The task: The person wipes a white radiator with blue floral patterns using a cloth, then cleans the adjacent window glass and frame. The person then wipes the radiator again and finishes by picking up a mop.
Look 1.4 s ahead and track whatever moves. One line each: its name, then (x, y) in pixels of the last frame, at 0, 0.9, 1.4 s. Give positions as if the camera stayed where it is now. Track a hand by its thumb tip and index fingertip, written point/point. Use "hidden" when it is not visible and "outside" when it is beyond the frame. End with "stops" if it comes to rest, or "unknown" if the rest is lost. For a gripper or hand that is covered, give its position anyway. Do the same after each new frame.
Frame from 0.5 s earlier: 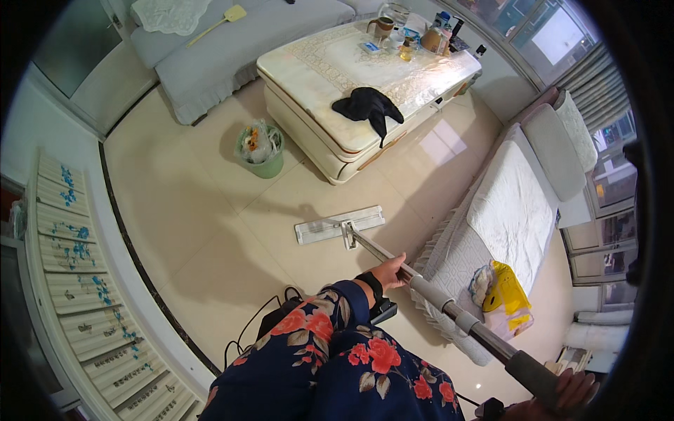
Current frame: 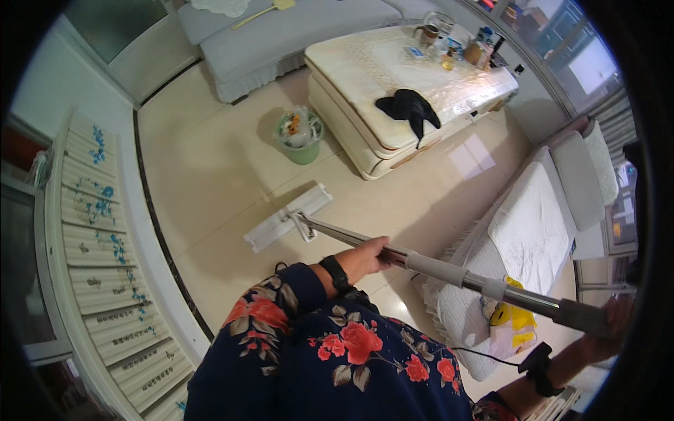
flat mop with metal handle: (395, 256) (208, 155) (193, 78)
left hand: (384, 235)/(391, 245) (237, 160)/(244, 164) (208, 92)/(215, 97)

